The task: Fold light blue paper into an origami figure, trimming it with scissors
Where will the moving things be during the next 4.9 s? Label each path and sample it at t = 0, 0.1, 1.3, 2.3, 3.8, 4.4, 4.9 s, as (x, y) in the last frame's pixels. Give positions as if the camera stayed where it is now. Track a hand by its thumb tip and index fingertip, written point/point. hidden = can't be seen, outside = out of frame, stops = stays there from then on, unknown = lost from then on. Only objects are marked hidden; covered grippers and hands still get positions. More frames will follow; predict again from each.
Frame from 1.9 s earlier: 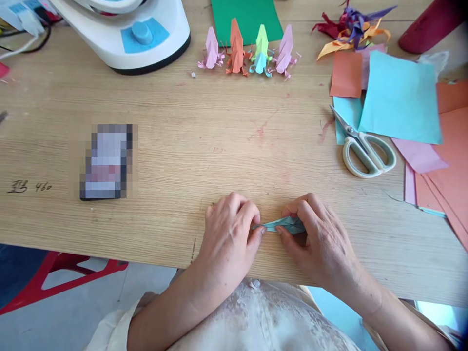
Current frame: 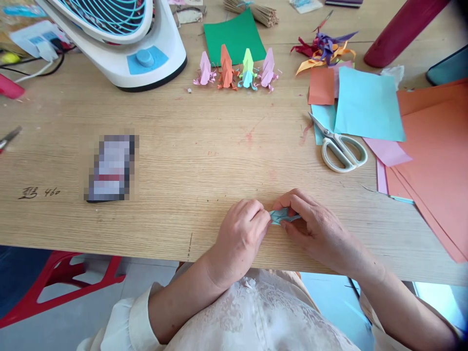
light blue folded origami paper: (278, 216) (277, 218) (276, 215) (275, 216) (268, 218) stops
left hand: (266, 219)/(268, 227) (266, 223)/(269, 227) (269, 258)/(271, 221) (267, 259)/(273, 224) (243, 251)/(250, 222) (247, 252)/(249, 221) (250, 247)/(252, 218)
right hand: (290, 220)/(278, 217) (290, 220)/(278, 217) (294, 220)/(280, 216) (295, 220)/(277, 215) (286, 236)/(268, 221) stops

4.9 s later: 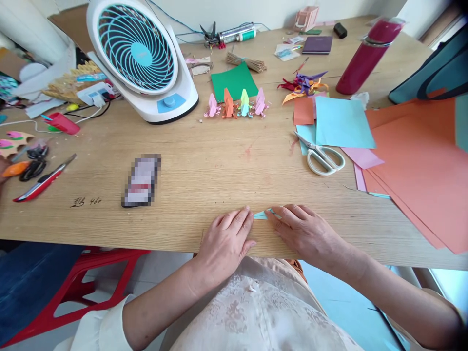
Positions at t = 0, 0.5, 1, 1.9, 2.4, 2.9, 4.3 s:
light blue folded origami paper: (266, 214) (275, 208) (275, 208) (278, 214) (253, 168) (247, 168) (237, 169)
left hand: (252, 240)/(253, 215) (244, 242)/(250, 216) (263, 250)/(263, 216) (273, 215)/(273, 213) (260, 168)/(251, 173) (254, 169)/(247, 172) (246, 168)/(239, 173)
right hand: (281, 229)/(266, 216) (271, 235)/(270, 226) (270, 235)/(267, 225) (287, 214)/(277, 214) (253, 165)/(261, 165) (248, 163)/(255, 170) (241, 180)/(248, 188)

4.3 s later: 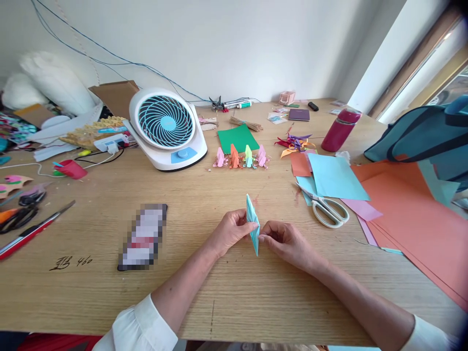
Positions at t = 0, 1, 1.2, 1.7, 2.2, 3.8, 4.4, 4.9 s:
light blue folded origami paper: (253, 224) (261, 236) (260, 229) (260, 230) (259, 230) (227, 202) stops
white-handled scissors: (322, 206) (322, 206) (322, 206) (322, 206) (322, 206) (300, 200) (278, 241) (275, 248)
left hand: (263, 225)/(255, 228) (269, 235)/(251, 235) (269, 231)/(255, 231) (260, 228)/(257, 229) (264, 228)/(259, 231) (231, 198)/(227, 204) stops
right hand: (258, 237)/(265, 244) (262, 229)/(270, 236) (262, 226)/(266, 232) (262, 226)/(264, 231) (261, 227)/(264, 233) (299, 211)/(304, 213) (266, 242)/(275, 256) (263, 248)/(269, 264)

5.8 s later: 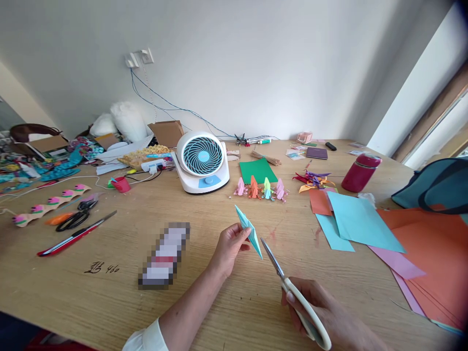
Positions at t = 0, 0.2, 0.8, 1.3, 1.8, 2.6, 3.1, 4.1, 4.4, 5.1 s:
right hand: (281, 291)/(293, 314) (282, 291)/(293, 316) (283, 285)/(288, 308) (284, 286)/(286, 307) (283, 287)/(286, 308) (281, 290)/(288, 310) (286, 287)/(288, 308) (286, 299)/(293, 325) (287, 300)/(286, 317) (284, 299)/(299, 327)

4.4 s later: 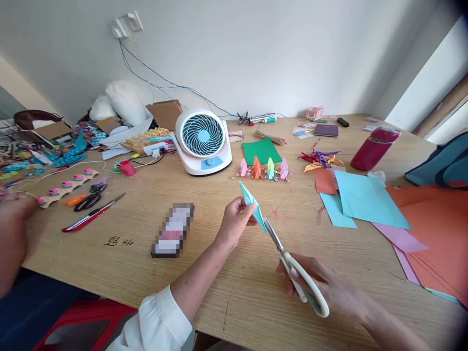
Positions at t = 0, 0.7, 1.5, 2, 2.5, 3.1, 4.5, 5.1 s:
right hand: (284, 268)/(283, 282) (282, 267)/(295, 290) (282, 271)/(294, 290) (280, 265)/(292, 287) (279, 267)/(296, 288) (277, 270)/(289, 287) stops

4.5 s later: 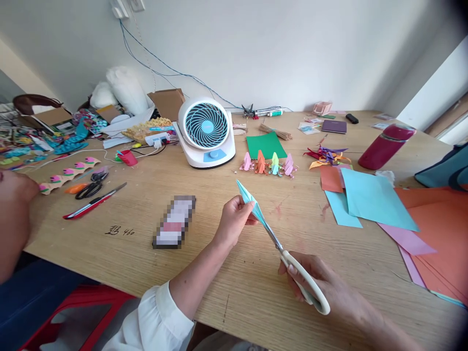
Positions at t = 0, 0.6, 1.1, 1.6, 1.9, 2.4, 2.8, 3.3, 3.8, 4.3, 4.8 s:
right hand: (282, 262)/(288, 283) (280, 263)/(289, 282) (279, 266)/(293, 286) (280, 263)/(291, 287) (281, 261)/(292, 285) (282, 264)/(293, 289) (282, 263)/(296, 287) (281, 264)/(297, 287) (278, 267)/(289, 285) stops

